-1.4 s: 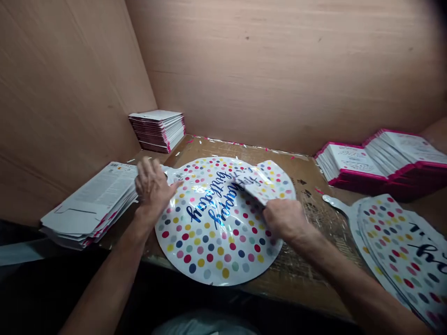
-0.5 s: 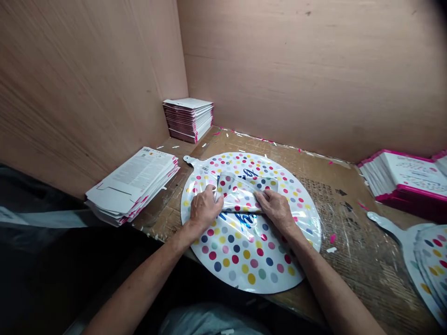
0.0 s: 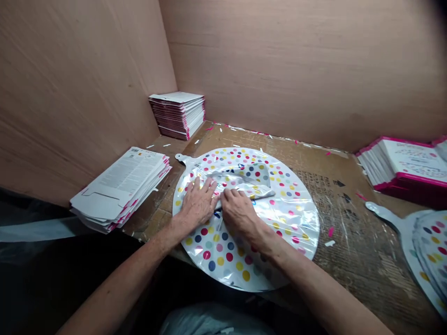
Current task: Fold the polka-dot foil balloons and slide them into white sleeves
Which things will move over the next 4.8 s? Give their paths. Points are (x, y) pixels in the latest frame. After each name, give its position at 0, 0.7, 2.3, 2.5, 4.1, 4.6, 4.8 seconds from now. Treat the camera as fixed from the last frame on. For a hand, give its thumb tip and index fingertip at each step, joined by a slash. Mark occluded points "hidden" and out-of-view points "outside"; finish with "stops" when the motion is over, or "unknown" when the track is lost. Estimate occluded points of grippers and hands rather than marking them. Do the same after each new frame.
polka-dot foil balloon: (237, 183) (243, 184) (263, 244) (279, 252) (244, 211) (242, 237) hidden
white paper sleeve: (120, 184) (120, 184) (162, 171) (221, 213) (221, 182) (241, 196) (250, 203)
left hand: (216, 196)/(218, 185) (229, 179)/(226, 182) (187, 188)/(175, 190) (224, 197)/(212, 203) (227, 200)/(219, 194) unknown
right hand: (228, 207)/(225, 201) (259, 178)/(260, 186) (262, 218)/(267, 227) (279, 228)/(282, 235) (242, 227)/(256, 193) (251, 243)/(240, 220) unknown

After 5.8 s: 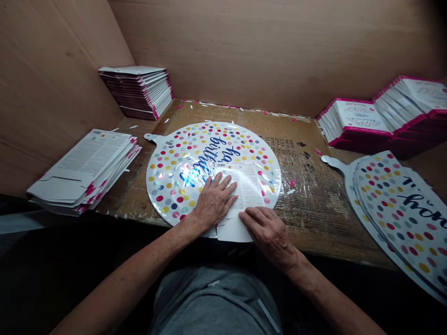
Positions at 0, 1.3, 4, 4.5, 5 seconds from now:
white paper sleeve: (241, 200) (241, 193) (133, 75) stops
polka-dot foil balloon: (213, 172) (213, 172) (213, 172) (229, 180) (230, 174)
left hand: (236, 196)/(237, 186) (231, 217)/(227, 218) (163, 118)/(155, 128) (158, 178)/(158, 187) (157, 168)/(159, 180)
right hand: (246, 221)/(240, 218) (251, 216)/(256, 216) (182, 194)/(171, 194) (222, 153)/(229, 149) (156, 157)/(162, 152)

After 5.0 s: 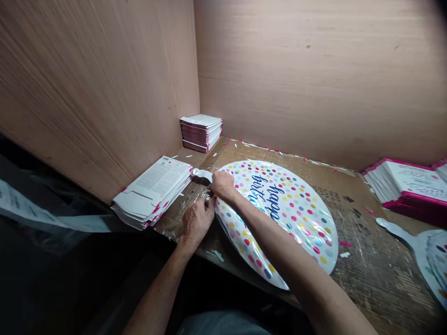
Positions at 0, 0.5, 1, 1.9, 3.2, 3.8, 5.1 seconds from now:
polka-dot foil balloon: (276, 216) (274, 218) (272, 216) (292, 215) (316, 218) (291, 184) (307, 204)
left hand: (214, 198)/(210, 208) (212, 178)/(210, 184) (208, 183)/(206, 180) (307, 246)/(285, 215) (310, 209)/(293, 237) (264, 196)/(259, 200) (289, 217)/(286, 196)
right hand: (209, 186)/(213, 182) (213, 186)/(217, 191) (236, 183)/(239, 191) (312, 203)/(311, 208) (326, 256)/(351, 237) (305, 173)/(305, 175) (308, 231)/(300, 224)

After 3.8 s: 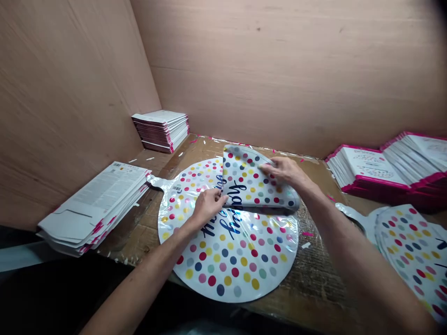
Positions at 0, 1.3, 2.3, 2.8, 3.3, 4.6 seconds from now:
polka-dot foil balloon: (255, 181) (271, 202) (219, 202) (217, 204) (218, 192) (237, 224)
white paper sleeve: (94, 203) (94, 203) (94, 203) (94, 203) (94, 203) (156, 207)
left hand: (227, 197)/(223, 202) (251, 218)/(248, 195) (200, 213)/(205, 197) (195, 211)/(213, 206) (206, 193)/(199, 195) (188, 189)/(178, 191)
right hand: (266, 169)/(269, 171) (271, 229)/(265, 222) (225, 201)/(233, 197) (232, 223)/(223, 221) (229, 182)/(235, 184) (235, 206)/(242, 211)

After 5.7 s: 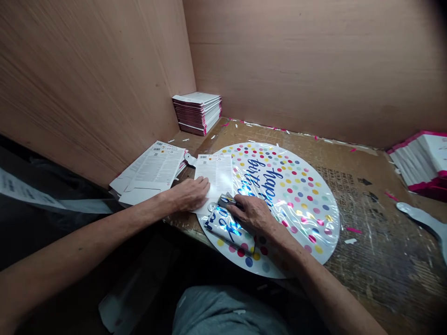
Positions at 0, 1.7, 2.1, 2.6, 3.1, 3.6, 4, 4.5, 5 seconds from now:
white paper sleeve: (214, 181) (257, 183) (261, 203) (280, 231) (281, 230) (277, 232) (278, 222) (278, 223) (275, 214)
left hand: (207, 197)/(207, 191) (241, 183)/(275, 190) (247, 196)/(240, 202) (281, 229)/(287, 219) (284, 231)/(289, 222) (276, 299)/(273, 266) (268, 250)/(261, 248) (271, 246)/(265, 238) (279, 239)/(274, 236)

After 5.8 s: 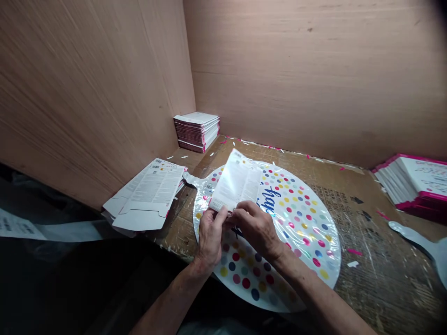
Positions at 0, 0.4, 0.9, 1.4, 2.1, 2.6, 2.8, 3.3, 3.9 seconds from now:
white paper sleeve: (236, 183) (205, 127) (199, 117) stops
polka-dot foil balloon: (269, 228) (269, 228) (265, 221) (276, 228) (268, 227) (279, 223) (286, 223) (290, 230) (303, 235)
right hand: (236, 212)/(233, 216) (197, 264)/(196, 259) (209, 185)/(213, 192) (201, 195)/(200, 193) (262, 194)/(262, 201) (306, 211)/(309, 219) (323, 211)/(324, 209) (283, 206)/(280, 193) (319, 282)/(312, 235)

